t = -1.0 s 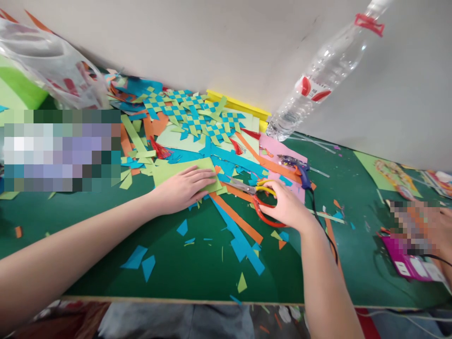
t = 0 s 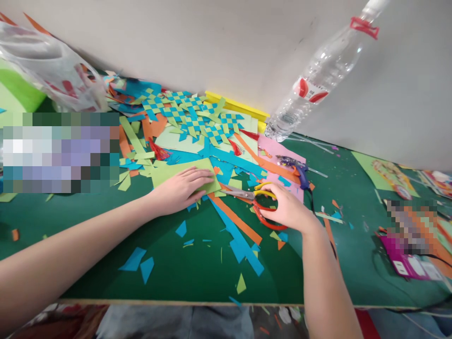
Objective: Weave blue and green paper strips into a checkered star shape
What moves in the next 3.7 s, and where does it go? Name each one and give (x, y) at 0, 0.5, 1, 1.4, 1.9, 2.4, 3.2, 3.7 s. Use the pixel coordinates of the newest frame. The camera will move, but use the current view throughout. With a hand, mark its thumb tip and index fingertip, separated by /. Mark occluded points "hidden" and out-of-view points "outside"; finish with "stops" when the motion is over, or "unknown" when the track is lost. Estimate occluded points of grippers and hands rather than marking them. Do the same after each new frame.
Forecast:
scissors with red and yellow handles: (256, 199) (252, 200) (251, 199) (251, 199) (251, 199) (249, 200) (247, 201) (244, 201)
right hand: (260, 208)/(259, 192) (257, 209)/(254, 192) (257, 205)/(252, 191) (256, 206)/(254, 193) (257, 208)/(254, 194) (255, 210)/(253, 194) (251, 209)/(249, 194) (251, 211)/(247, 196)

